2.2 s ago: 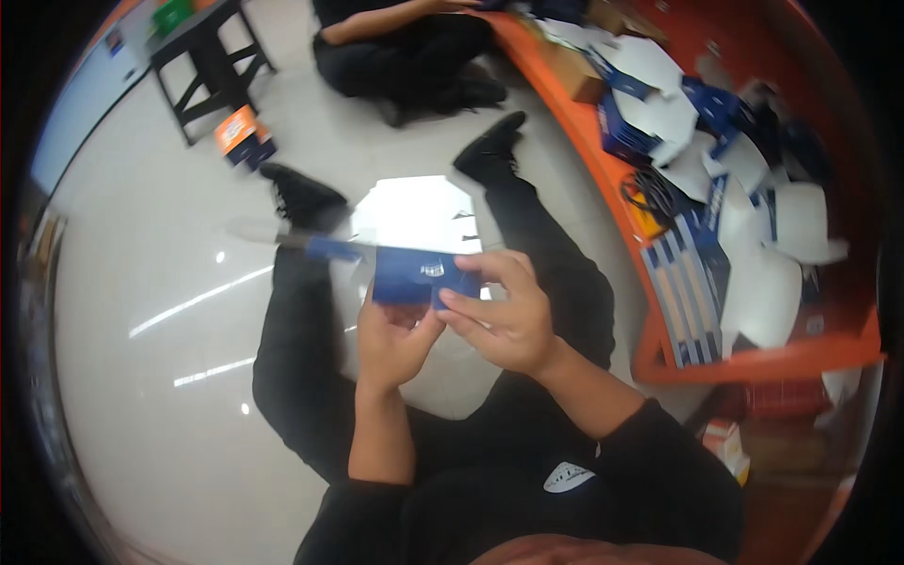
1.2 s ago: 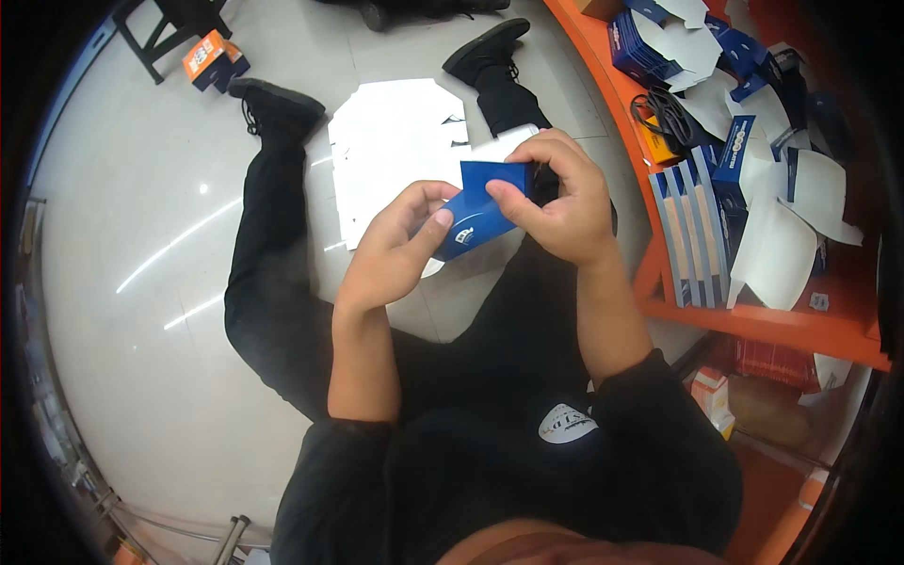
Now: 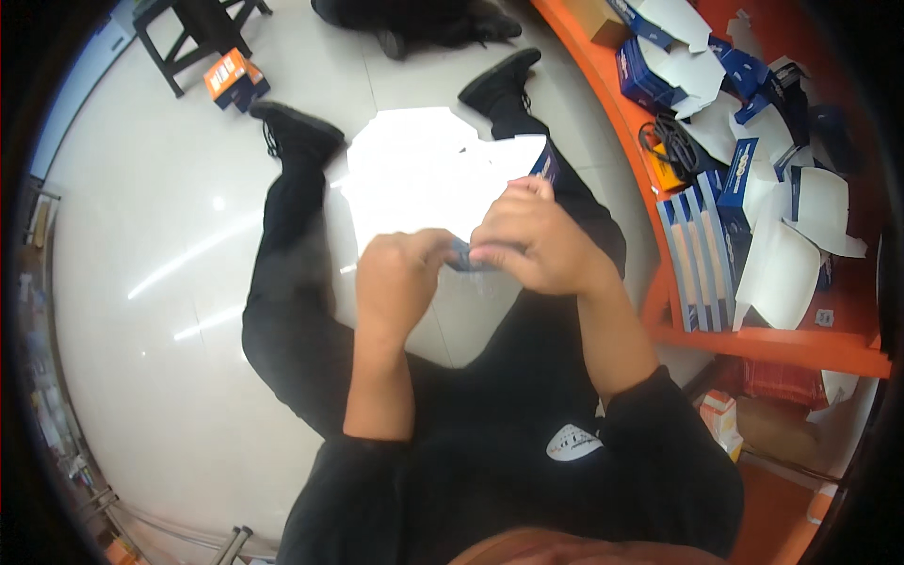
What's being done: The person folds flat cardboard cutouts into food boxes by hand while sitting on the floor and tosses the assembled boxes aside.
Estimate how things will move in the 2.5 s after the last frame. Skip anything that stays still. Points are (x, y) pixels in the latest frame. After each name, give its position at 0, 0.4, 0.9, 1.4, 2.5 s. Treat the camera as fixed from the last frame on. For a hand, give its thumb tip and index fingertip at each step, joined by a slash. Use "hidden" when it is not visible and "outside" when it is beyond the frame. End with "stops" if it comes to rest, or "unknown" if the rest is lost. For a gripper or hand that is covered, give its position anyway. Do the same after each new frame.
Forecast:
blue and orange cardboard food box: (459, 219) (477, 202) (506, 180) (512, 157) (485, 219)
left hand: (447, 243)/(446, 239) (495, 264)/(480, 200) (483, 265)/(448, 197) (452, 221)/(367, 160) (478, 265)/(470, 233)
right hand: (484, 251)/(484, 244) (492, 229)/(490, 208) (605, 156)/(571, 133) (580, 167)/(584, 157) (498, 236)/(505, 204)

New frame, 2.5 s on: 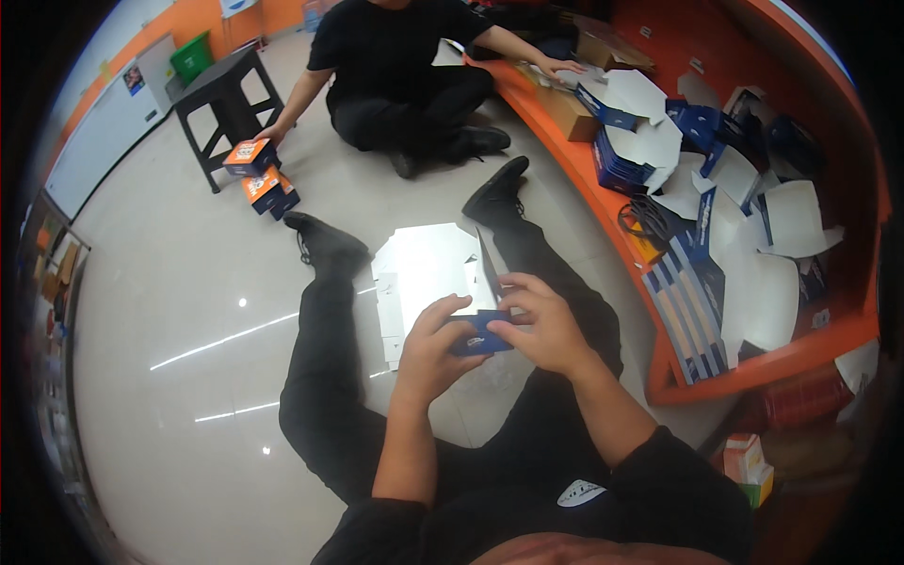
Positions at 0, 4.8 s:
blue and orange cardboard food box: (483, 314) (646, 150)
left hand: (482, 352)/(472, 326) outside

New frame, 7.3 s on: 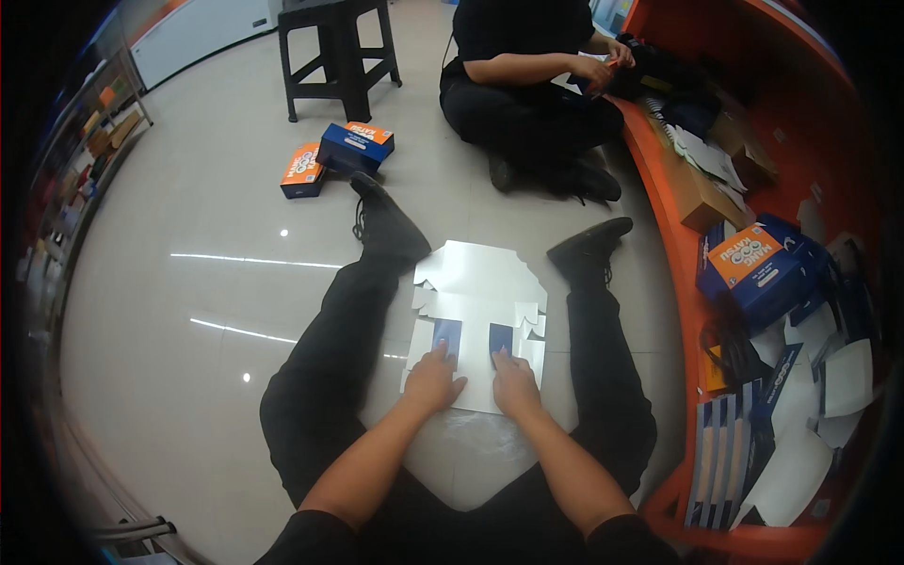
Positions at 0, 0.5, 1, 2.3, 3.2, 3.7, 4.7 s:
blue and white cardboard food box: (479, 325) (453, 324) (457, 332) (470, 366) (474, 364) (467, 362) (471, 357)
left hand: (461, 374)/(449, 349) (455, 335)/(463, 330) (475, 368)/(484, 360) (472, 378)/(476, 369) (447, 397)/(448, 383) (454, 400)/(448, 394) (449, 389)/(461, 386)
right hand: (497, 374)/(498, 348) (509, 380)/(523, 346) (495, 394)/(494, 376) (497, 381)/(503, 367) (510, 380)/(510, 371) (477, 407)/(474, 402) (479, 404)/(478, 398)

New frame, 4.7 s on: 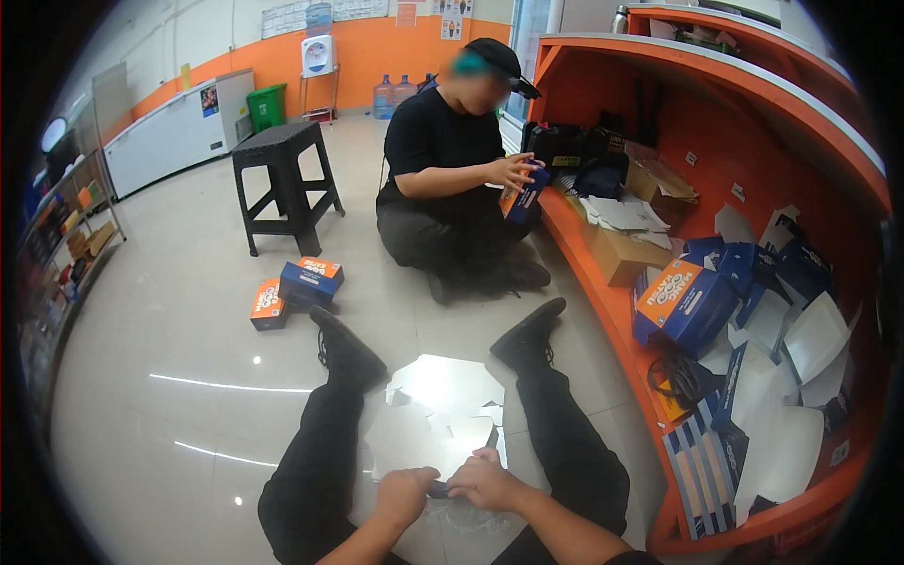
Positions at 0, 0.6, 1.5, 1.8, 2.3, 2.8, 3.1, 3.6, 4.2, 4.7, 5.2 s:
blue and white cardboard food box: (435, 449) (437, 444) (454, 418) (460, 420) (454, 428) (455, 438) (457, 450) (690, 272) hidden hidden hidden
blue and white cardboard food box: (449, 380) (449, 380) (449, 380) (449, 380) (449, 380) (449, 380) (449, 380) (449, 380) (442, 426) (442, 423) (443, 419)
left hand: (423, 480)/(434, 476) (428, 481)/(438, 477) (432, 465)/(410, 433) (439, 466)/(423, 433) (434, 469)/(392, 426) (454, 482)/(452, 463) (449, 484)/(453, 469) (422, 467)/(395, 424) (397, 464)/(371, 440) (402, 461)/(385, 449) (424, 467)/(395, 445)
right hand: (453, 488)/(451, 483) (447, 490)/(446, 483) (525, 414)/(528, 402) (534, 407)/(522, 397) (520, 418)/(519, 413) (477, 456)/(482, 444) (467, 465)/(468, 452) (656, 356)/(688, 343) (476, 454)/(498, 439) (490, 438)/(504, 421) (499, 431)/(498, 421)

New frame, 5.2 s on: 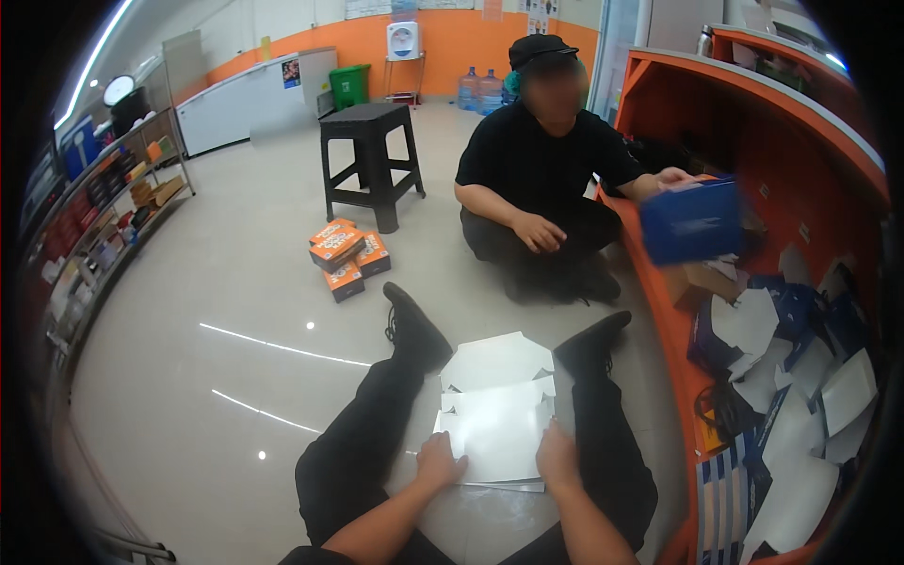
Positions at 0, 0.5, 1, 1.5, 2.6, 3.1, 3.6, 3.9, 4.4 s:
blue and white cardboard food box: (496, 410) (492, 418) (484, 407) (451, 416) (470, 420) (471, 441) (473, 444) (474, 447) (484, 434)
left hand: (465, 453)/(442, 427) (471, 448)/(460, 425) (494, 430)/(489, 428) (455, 418)/(462, 415) (495, 493)/(510, 451) (487, 458)/(489, 448) (488, 457)/(494, 453) (491, 459)/(496, 451) (480, 466)/(479, 461)
right hand: (546, 431)/(547, 421) (530, 444)/(537, 429) (508, 450)/(504, 430) (502, 463)/(492, 452) (539, 426)/(544, 405) (508, 455)/(513, 438) (501, 460)/(504, 450) (502, 464)/(503, 456) (505, 464)/(509, 459)

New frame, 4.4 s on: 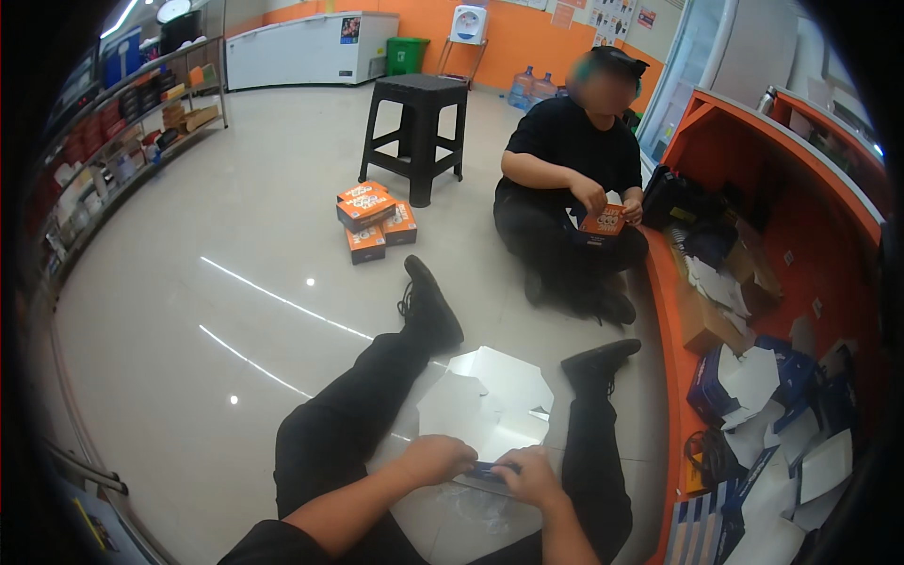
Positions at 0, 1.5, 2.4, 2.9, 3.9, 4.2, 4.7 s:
blue and white cardboard food box: (483, 431) (511, 418) (518, 412) (500, 430) (531, 425) (765, 336) hidden
blue and white cardboard food box: (506, 373) (506, 373) (506, 373) (506, 373) (506, 373) (506, 373) (465, 436)
left hand: (470, 462)/(469, 457) (482, 443)/(478, 408) (477, 435)/(453, 391) (475, 465)/(492, 443) (485, 440)/(480, 399) (455, 435)/(434, 399) (458, 444)/(443, 423)
right hand: (495, 465)/(500, 461) (592, 425)/(596, 417) (582, 419)/(576, 410) (514, 445)/(527, 439) (547, 458)/(563, 424) (753, 385)/(768, 374) (521, 463)/(542, 447)

